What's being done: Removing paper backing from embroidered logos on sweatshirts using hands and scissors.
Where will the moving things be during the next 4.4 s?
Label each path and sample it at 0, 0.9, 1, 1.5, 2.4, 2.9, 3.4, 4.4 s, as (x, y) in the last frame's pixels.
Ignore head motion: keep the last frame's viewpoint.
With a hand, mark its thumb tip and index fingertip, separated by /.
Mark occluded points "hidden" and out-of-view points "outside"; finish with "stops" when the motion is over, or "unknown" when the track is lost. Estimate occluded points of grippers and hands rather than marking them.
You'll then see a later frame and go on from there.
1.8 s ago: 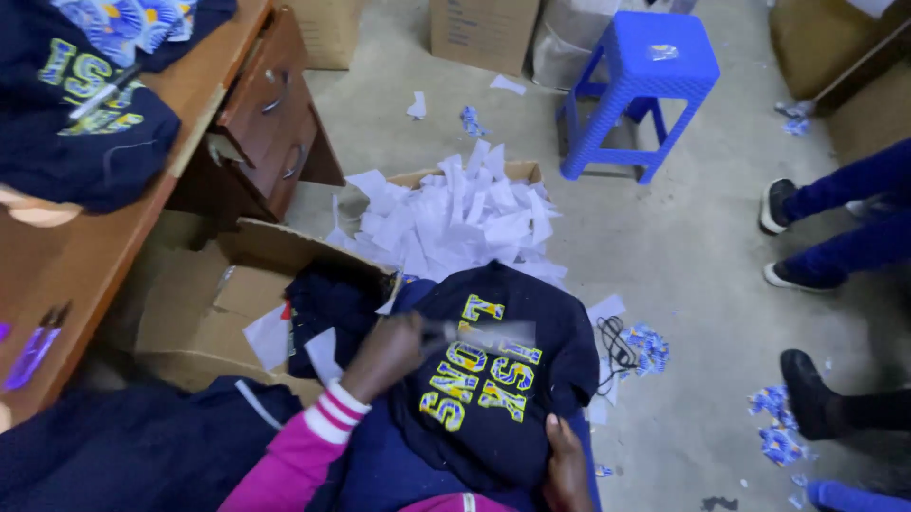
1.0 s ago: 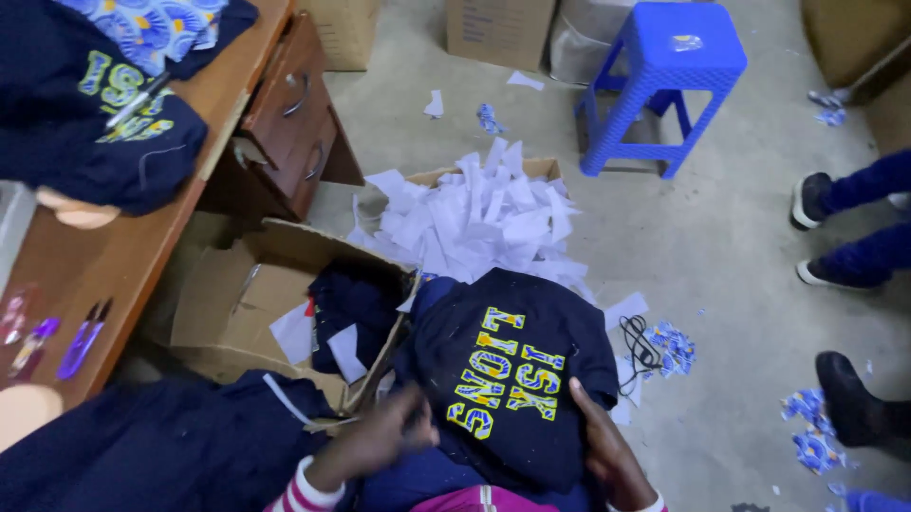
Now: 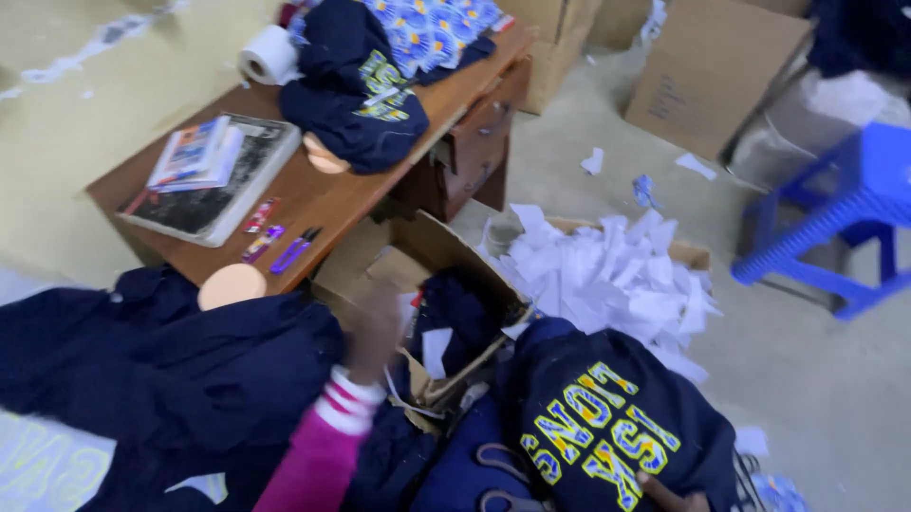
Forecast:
navy sweatshirt with ISK LIONS lettering: (615, 424) (635, 440) (633, 441) (635, 446) (637, 449) stops
purple thread snips: (296, 252) (612, 434) (610, 438) (621, 454) (613, 445) (617, 441) (618, 454) (617, 446)
left hand: (399, 294)/(407, 305) (613, 447)/(628, 419) (614, 454)/(627, 423) (618, 459)/(632, 434) (613, 452)/(625, 426) (610, 450)/(625, 428) (612, 469)/(629, 445) (608, 457)/(624, 432)
right hand: (639, 479)/(661, 463) (645, 491)/(642, 457) (642, 492)/(639, 458) (641, 496)/(640, 462) (646, 497)/(646, 465) (657, 496)/(649, 463) (669, 492)/(653, 460) (678, 502)/(652, 474)

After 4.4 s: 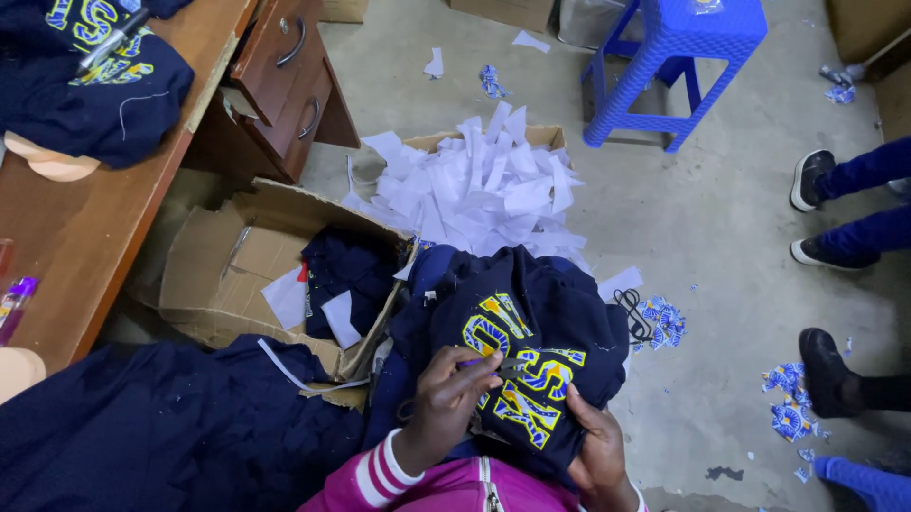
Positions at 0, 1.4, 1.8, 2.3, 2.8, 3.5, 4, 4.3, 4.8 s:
purple thread snips: (498, 367) (505, 375) (510, 388) (513, 388) (496, 371) (498, 370) (519, 397) (524, 401) (504, 375)
left hand: (496, 378)/(499, 354) (496, 374)/(507, 362) (505, 394)/(511, 372) (509, 384)/(521, 375) (494, 377)/(499, 355) (495, 380)/(496, 358) (517, 407)/(525, 386) (523, 408)/(533, 394) (509, 381)/(515, 353)
right hand: (566, 386)/(542, 368) (586, 369)/(546, 357) (596, 359)/(571, 351) (592, 359)/(574, 350) (594, 358)/(552, 345) (587, 361)/(540, 352) (556, 369)/(561, 339) (553, 369)/(566, 336) (538, 399)/(541, 360)

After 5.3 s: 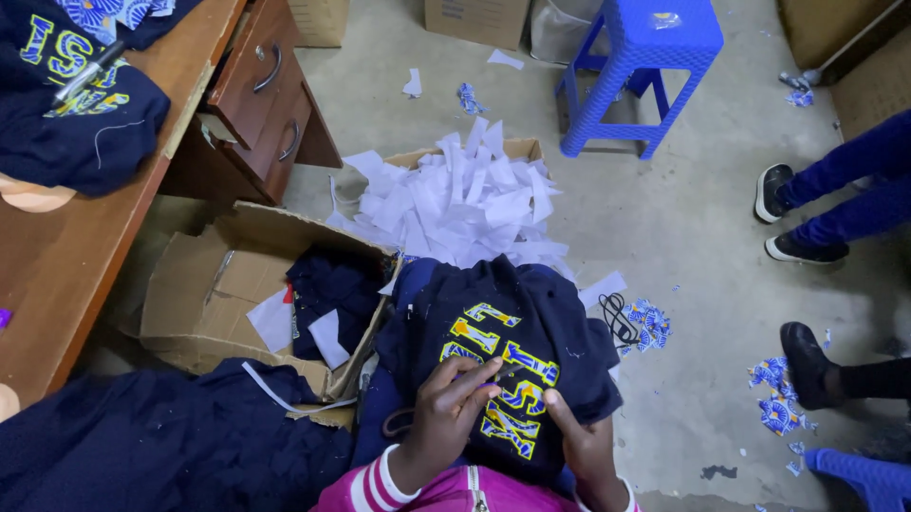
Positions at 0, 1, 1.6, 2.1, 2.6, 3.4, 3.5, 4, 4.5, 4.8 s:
purple thread snips: (497, 375) (515, 384) (510, 384) (509, 382) (453, 344) (464, 370) (466, 326) (437, 314) (418, 317) (430, 320)
left hand: (498, 387)/(498, 359) (510, 388)/(514, 364) (505, 386)/(510, 366) (507, 385)/(512, 368) (456, 341)/(467, 322) (447, 378)/(474, 374) (453, 333)/(466, 339) (440, 314)/(442, 313) (437, 313)/(447, 324) (423, 330)/(435, 307)
right hand: (548, 392)/(558, 358) (542, 395)/(553, 354) (542, 394)/(551, 356) (544, 395)/(554, 352) (512, 394)/(498, 379) (523, 436)/(509, 429) (523, 430)/(516, 427) (544, 368)/(565, 372) (536, 339)/(495, 338) (531, 377)/(512, 355)

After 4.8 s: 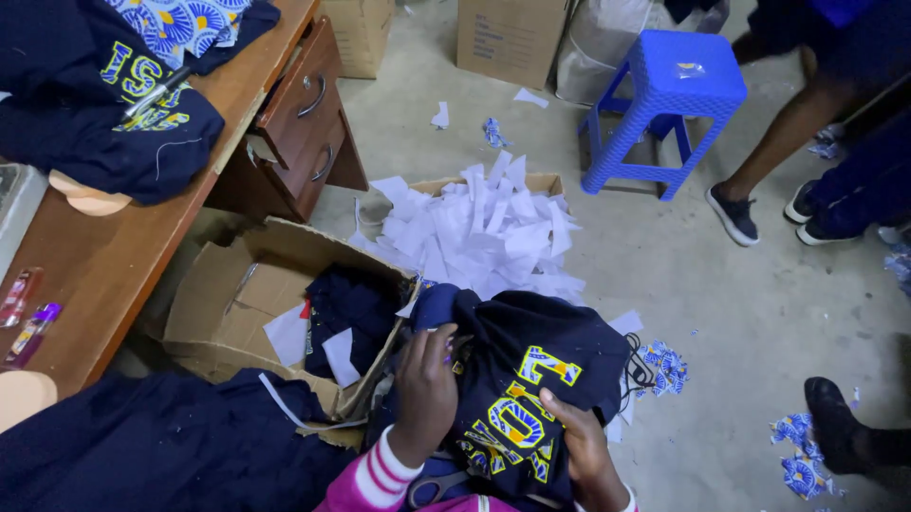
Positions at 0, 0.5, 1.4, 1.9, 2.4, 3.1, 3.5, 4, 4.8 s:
purple thread snips: (453, 346) (498, 384) (502, 393) (483, 379) (498, 389) (503, 389) stops
left hand: (445, 355)/(458, 333) (494, 400)/(496, 369) (499, 398)/(503, 371) (484, 384)/(485, 351) (492, 402)/(494, 371) (496, 400)/(498, 374) (497, 400)/(500, 376) (493, 399)/(500, 375) (496, 396)/(507, 378)

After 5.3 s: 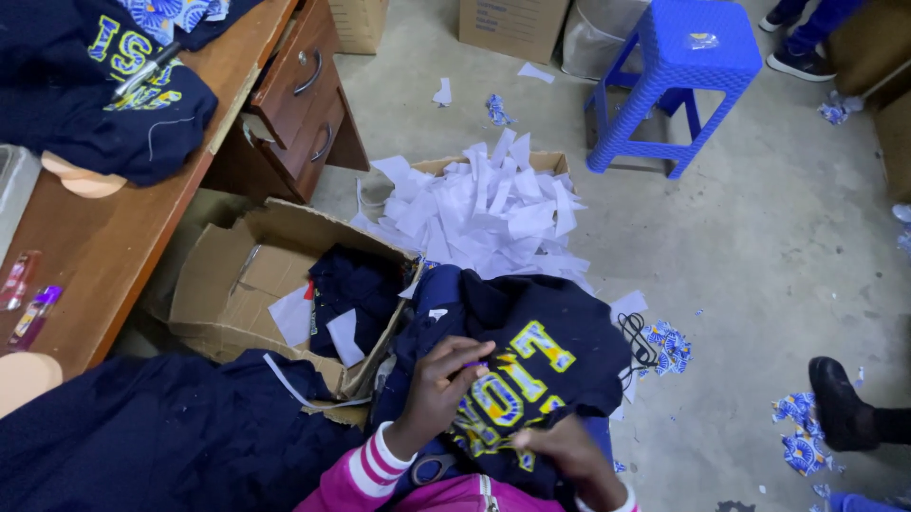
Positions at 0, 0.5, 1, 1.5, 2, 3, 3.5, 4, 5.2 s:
navy sweatshirt with ISK LIONS lettering: (530, 367) (554, 361) (558, 358) (558, 361) (551, 356) (554, 364) stops
purple thread snips: (474, 364) (505, 371) (491, 364) (507, 381) (502, 385) (500, 371) (499, 374) (497, 374) (527, 389)
left hand: (485, 366)/(492, 345) (495, 377)/(503, 351) (484, 369)/(494, 347) (493, 375)/(513, 373) (489, 391)/(500, 368) (493, 379)/(499, 355) (487, 376)/(499, 356) (486, 372)/(500, 364) (512, 395)/(525, 374)
right hand: (513, 432)/(513, 381) (588, 363)/(553, 346) (572, 377)/(555, 358) (555, 400)/(551, 369) (589, 359)/(549, 348) (586, 376)/(554, 357) (584, 377)/(552, 359) (581, 379)/(551, 363) (563, 380)/(550, 358)

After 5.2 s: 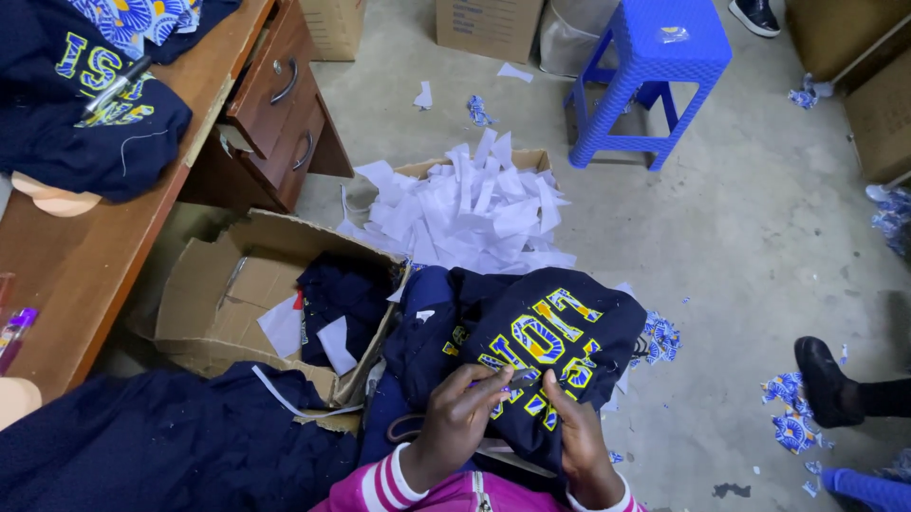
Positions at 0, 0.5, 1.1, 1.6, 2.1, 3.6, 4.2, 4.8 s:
navy sweatshirt with ISK LIONS lettering: (538, 356) (538, 359) (539, 359) (545, 359) (540, 356) (499, 355) (506, 357) (507, 363)
purple thread snips: (514, 383) (509, 380) (504, 376) (507, 369) (503, 372) (500, 463) (496, 390) (494, 353)
left hand: (500, 389)/(510, 368) (498, 387)/(508, 370) (490, 385)/(499, 364) (496, 376)/(504, 355) (489, 373)/(502, 362) (513, 481)/(522, 477) (510, 412)/(530, 397) (494, 364)/(505, 326)
right hand: (549, 371)/(536, 351) (546, 372)/(530, 352) (543, 389)/(536, 363) (539, 377)/(539, 351) (539, 379)/(523, 356) (506, 445)/(513, 458) (542, 388)/(529, 369) (529, 375)/(521, 356)

